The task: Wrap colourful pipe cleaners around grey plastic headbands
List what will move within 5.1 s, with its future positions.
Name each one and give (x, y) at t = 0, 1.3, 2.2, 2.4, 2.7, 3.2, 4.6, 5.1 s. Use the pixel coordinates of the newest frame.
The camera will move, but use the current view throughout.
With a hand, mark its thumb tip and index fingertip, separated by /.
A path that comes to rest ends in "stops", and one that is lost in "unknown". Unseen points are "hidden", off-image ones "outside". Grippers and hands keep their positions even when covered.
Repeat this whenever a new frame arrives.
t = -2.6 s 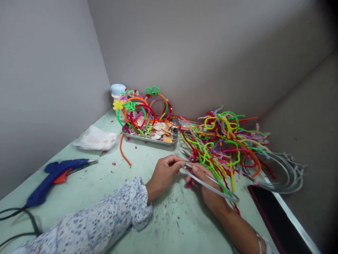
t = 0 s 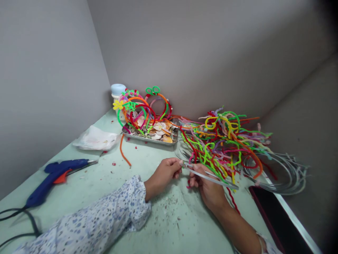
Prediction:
grey plastic headband: (211, 179) (204, 215) (191, 217) (204, 196) (209, 175) (211, 177) (194, 159) (199, 169)
green pipe cleaner: (212, 175) (185, 170) (184, 178) (186, 177) (189, 180) (190, 178) (188, 164) (195, 171)
left hand: (185, 161)/(182, 171) (182, 159)/(178, 169) (182, 161)/(177, 166) (182, 162)/(179, 166) (183, 163)/(181, 159) (184, 164)/(182, 162) (171, 153)/(171, 152) (177, 159)/(176, 161)
right hand: (194, 165)/(191, 173) (193, 170)/(188, 166) (190, 173)/(185, 168) (192, 167)/(188, 168) (193, 166)/(188, 168) (192, 165)/(189, 170) (197, 164)/(193, 157) (220, 172)/(207, 164)

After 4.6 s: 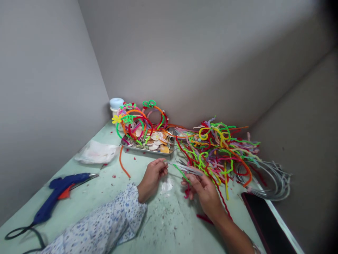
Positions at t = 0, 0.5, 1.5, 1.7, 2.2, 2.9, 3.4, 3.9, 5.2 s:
grey plastic headband: (189, 170) (193, 179) (207, 204) (207, 211) (207, 213) (208, 210) (212, 214) (214, 220) (196, 194)
green pipe cleaner: (183, 175) (189, 181) (211, 189) (211, 191) (212, 182) (209, 179) (205, 178) (200, 176) (193, 212)
left hand: (168, 164)/(168, 164) (173, 170)/(172, 172) (184, 182)/(184, 183) (184, 182)/(185, 183) (187, 183)/(183, 184) (186, 183)/(182, 185) (186, 184)/(183, 185) (185, 184)/(185, 185) (179, 176)/(178, 178)
right hand: (191, 176)/(188, 167) (211, 184)/(200, 175) (187, 176)/(184, 180) (186, 175)/(184, 180) (185, 176)/(185, 182) (185, 178)/(185, 187) (185, 183)/(186, 186) (185, 186)/(186, 187) (187, 180)/(184, 176)

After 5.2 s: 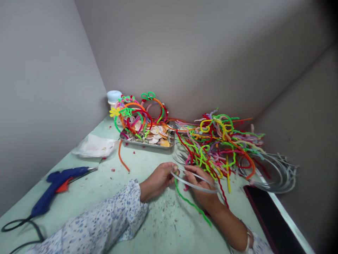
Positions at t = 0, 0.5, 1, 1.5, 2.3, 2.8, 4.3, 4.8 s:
grey plastic headband: (196, 187) (199, 185) (202, 198) (204, 199) (204, 196) (205, 192) (204, 190) (204, 195)
green pipe cleaner: (193, 205) (202, 200) (203, 204) (206, 200) (205, 194) (207, 188) (205, 175) (201, 168)
left hand: (180, 169)/(179, 172) (181, 169)/(180, 171) (181, 167)/(182, 174) (182, 169)/(182, 176) (182, 174)/(181, 180) (182, 174)/(182, 180) (183, 172)/(180, 172) (184, 172)/(178, 172)
right hand: (187, 173)/(184, 169) (188, 168)/(186, 173) (188, 167)/(187, 173) (188, 167)/(187, 173) (187, 170)/(186, 175) (188, 170)/(187, 176) (188, 168)/(187, 171) (187, 168)/(184, 177)

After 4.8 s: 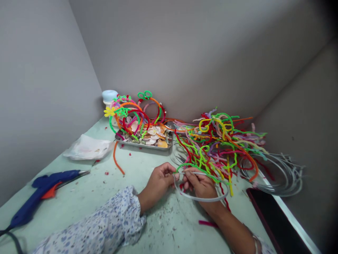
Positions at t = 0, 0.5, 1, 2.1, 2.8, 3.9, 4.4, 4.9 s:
grey plastic headband: (204, 199) (203, 195) (203, 196) (202, 203) (200, 207) (204, 194) (204, 196) (204, 198)

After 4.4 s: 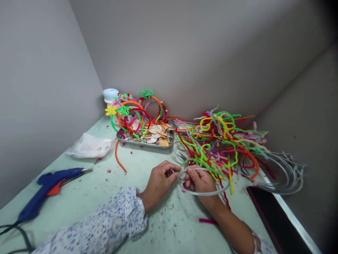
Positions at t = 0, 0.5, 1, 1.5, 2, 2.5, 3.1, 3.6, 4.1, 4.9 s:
grey plastic headband: (205, 193) (205, 195) (205, 195) (205, 175) (197, 150) (200, 167) (204, 190) (206, 190) (205, 183) (200, 172)
green pipe cleaner: (201, 162) (202, 166) (202, 166) (202, 164) (203, 167) (200, 170) (185, 176) (185, 177) (185, 177) (192, 169)
left hand: (180, 173)/(181, 171) (179, 173)/(180, 172) (179, 173)/(181, 171) (182, 173)/(182, 174) (181, 169)/(178, 169) (184, 174)/(181, 174) (185, 174)/(182, 175) (185, 175)/(183, 177) (185, 175)/(184, 178) (182, 172)/(181, 178)
right hand: (188, 167)/(187, 176) (188, 167)/(185, 173) (188, 168)/(185, 168) (187, 170)/(187, 155) (185, 172)/(183, 167) (190, 168)/(188, 174) (190, 167)/(186, 170) (191, 166)/(188, 172) (190, 165)/(187, 170) (189, 167)/(185, 170)

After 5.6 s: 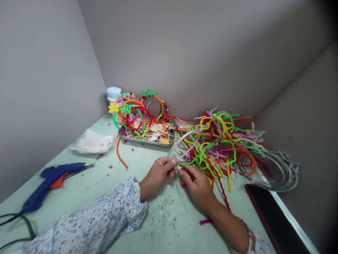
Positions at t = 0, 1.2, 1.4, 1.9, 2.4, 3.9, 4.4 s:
grey plastic headband: (185, 137) (183, 131) (182, 131) (182, 131) (184, 133) (202, 164) (192, 151)
green pipe cleaner: (192, 161) (200, 163) (202, 162) (201, 160) (200, 161) (199, 157) (195, 151)
left hand: (177, 160)/(176, 167) (184, 169)/(181, 176) (184, 171)/(181, 175) (184, 174)/(180, 174) (184, 172)/(180, 174) (185, 173)/(181, 176) (185, 175)/(181, 178)
right hand: (181, 172)/(179, 173) (186, 171)/(180, 165) (186, 170)/(182, 166) (186, 170)/(182, 168) (186, 170)/(182, 168) (185, 170)/(194, 174) (184, 168)/(188, 164)

